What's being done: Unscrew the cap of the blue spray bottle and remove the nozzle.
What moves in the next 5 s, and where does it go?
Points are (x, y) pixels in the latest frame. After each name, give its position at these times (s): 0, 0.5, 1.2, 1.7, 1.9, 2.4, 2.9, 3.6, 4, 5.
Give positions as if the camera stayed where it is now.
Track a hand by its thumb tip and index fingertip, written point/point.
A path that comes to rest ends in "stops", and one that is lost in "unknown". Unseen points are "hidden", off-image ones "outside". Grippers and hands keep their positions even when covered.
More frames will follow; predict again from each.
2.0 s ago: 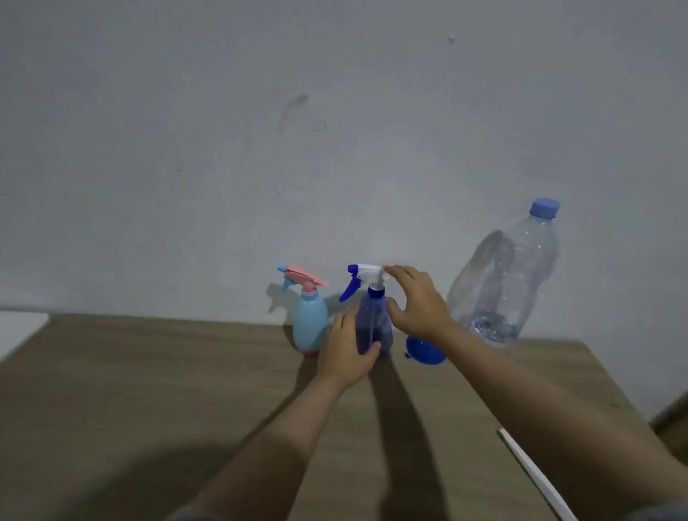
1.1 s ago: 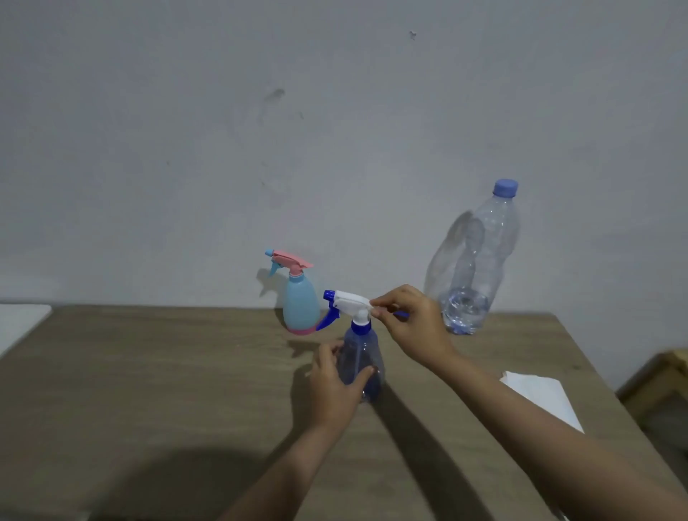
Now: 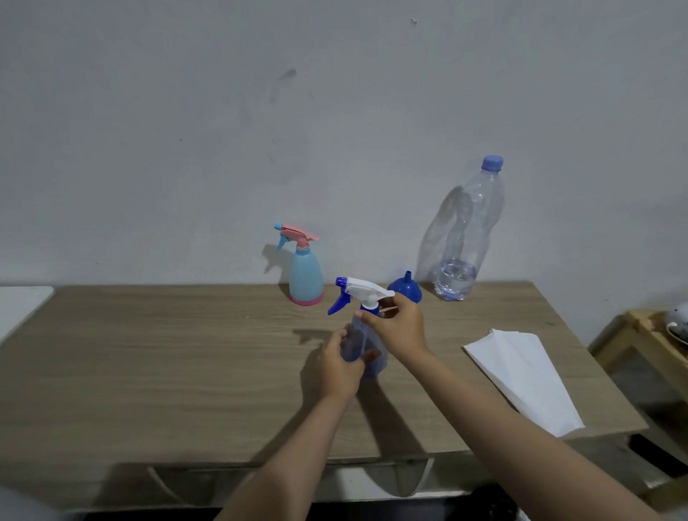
white and blue spray nozzle: (362, 291) (360, 294) (360, 293) (365, 296) (365, 296) (370, 298) (372, 297) (375, 296) (370, 297) (378, 280)
right hand: (357, 312)/(374, 302) (358, 312)/(368, 303) (351, 306)/(365, 303) (360, 309)/(367, 311) (358, 312)/(378, 299) (365, 317)/(375, 303) (369, 318)/(370, 302) (371, 315)/(365, 299) (365, 315)/(374, 294) (368, 298)/(376, 284)

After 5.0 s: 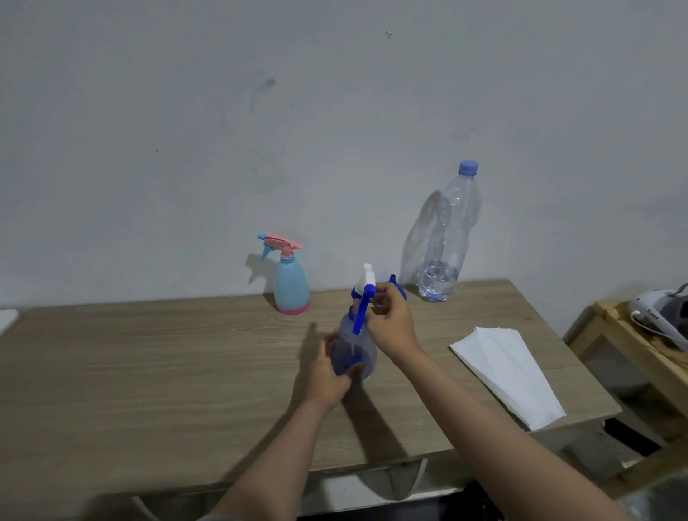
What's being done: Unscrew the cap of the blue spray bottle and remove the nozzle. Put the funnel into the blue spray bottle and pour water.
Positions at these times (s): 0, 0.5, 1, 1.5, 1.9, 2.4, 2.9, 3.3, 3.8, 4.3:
white and blue spray nozzle: (365, 286) (411, 195) (403, 341) (391, 349) (393, 356) stops
blue funnel: (397, 288) (397, 288) (397, 288) (397, 288) (388, 290) (389, 291) (407, 285) (402, 275) (374, 273) (363, 291)
right hand: (356, 304)/(364, 290) (412, 219)/(427, 211) (413, 346)/(419, 349) (407, 333)/(428, 328) (378, 299)/(393, 272) (380, 301)/(387, 275) (396, 288)/(402, 266) (396, 272)/(407, 249) (372, 274)/(388, 261) (360, 303)/(375, 274)

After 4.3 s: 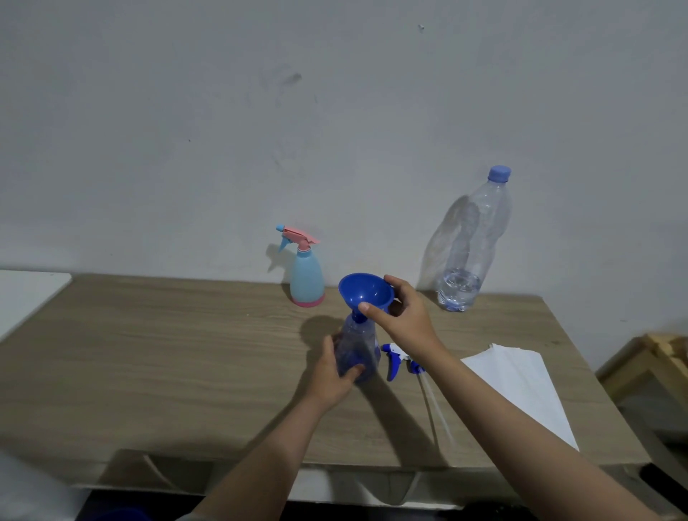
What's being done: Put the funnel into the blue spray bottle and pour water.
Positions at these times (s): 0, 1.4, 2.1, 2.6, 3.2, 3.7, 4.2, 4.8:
large clear water bottle: (476, 244) (476, 244) (494, 251) (499, 315) (490, 328) (482, 326) stops
light blue bottle cap: (499, 173) (499, 173) (522, 193) (535, 218) (526, 246) (527, 248) (528, 244) (529, 232)
left hand: (363, 365)/(345, 335) (474, 319)/(447, 297) (523, 250)/(484, 223) (542, 302)/(487, 266) (524, 329)/(478, 291) (528, 329)/(488, 292) (530, 328)/(485, 291) (528, 328)/(482, 288)
right hand: (361, 305)/(382, 277) (491, 200)/(500, 182) (527, 198)/(539, 193) (541, 220)/(551, 216) (519, 252)/(534, 253) (533, 248)/(546, 232) (517, 256)/(524, 243) (539, 239)/(508, 224)

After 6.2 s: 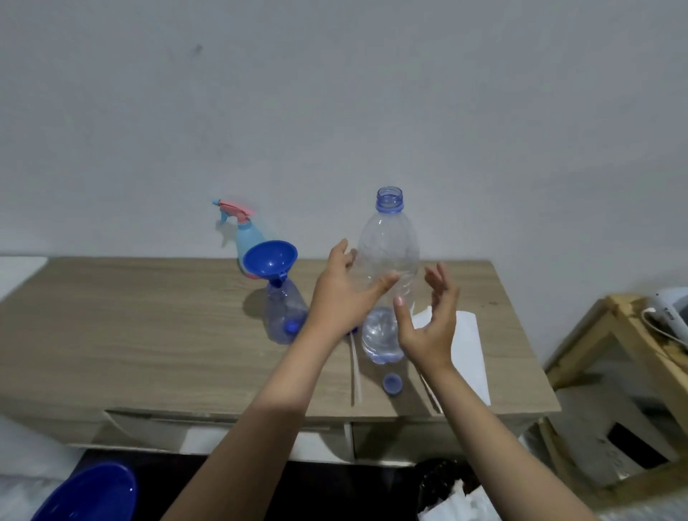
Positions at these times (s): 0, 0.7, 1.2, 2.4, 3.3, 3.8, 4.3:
large clear water bottle: (386, 277) (344, 244) (359, 320) (378, 314) (376, 325) (362, 266) (383, 279)
left hand: (396, 272)/(346, 236) (292, 279)/(242, 238) (285, 270)/(256, 242) stops
right hand: (397, 296)/(434, 265) (311, 229)/(337, 153) (298, 283)/(277, 210) (315, 297)/(288, 245) (311, 300)/(281, 238) (328, 243)/(350, 164) (356, 263)/(413, 215)

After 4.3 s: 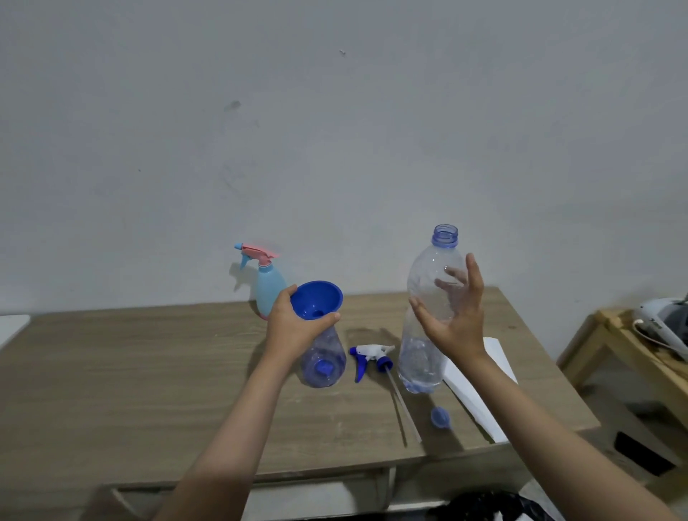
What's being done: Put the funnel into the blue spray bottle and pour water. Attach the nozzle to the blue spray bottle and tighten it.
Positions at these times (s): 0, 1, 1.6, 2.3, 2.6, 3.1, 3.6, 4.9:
translucent blue spray bottle body: (323, 356) (323, 352) (292, 365) stops
white and blue spray nozzle: (371, 354) (371, 354) (371, 354) (371, 354) (371, 354) (361, 360) (334, 285) (285, 244)
blue funnel: (317, 300) (304, 297) (342, 352) (327, 409) stops
left hand: (338, 312)/(300, 283) (326, 340)/(313, 327) (298, 363)/(278, 350) (292, 366)/(271, 343) stops
right hand: (411, 299)/(464, 250) (289, 316)/(299, 277) (326, 349)/(352, 336) (324, 414)/(345, 393) (377, 378)/(384, 369) (383, 387)/(380, 383) (353, 324)/(352, 318) (281, 284)/(283, 277)

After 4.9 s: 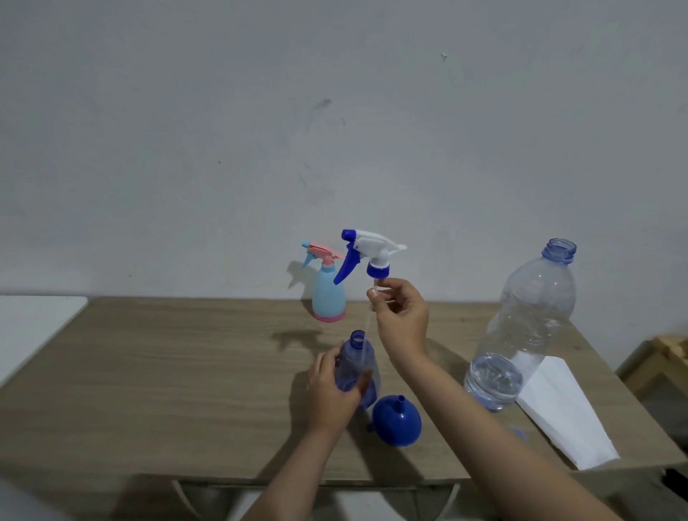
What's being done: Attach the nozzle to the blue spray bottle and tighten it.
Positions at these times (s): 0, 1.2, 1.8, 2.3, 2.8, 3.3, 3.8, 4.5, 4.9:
white and blue spray nozzle: (370, 247) (353, 320) (369, 336) (368, 333) (359, 314) (348, 325) (364, 318) stops
right hand: (372, 289)/(378, 281) (361, 339)/(362, 334) (360, 344)/(367, 328) (357, 347)/(358, 333) (351, 332)/(368, 311) (357, 338)/(362, 310) (348, 351)/(360, 332) (351, 349)/(365, 335) (351, 350)/(368, 334)

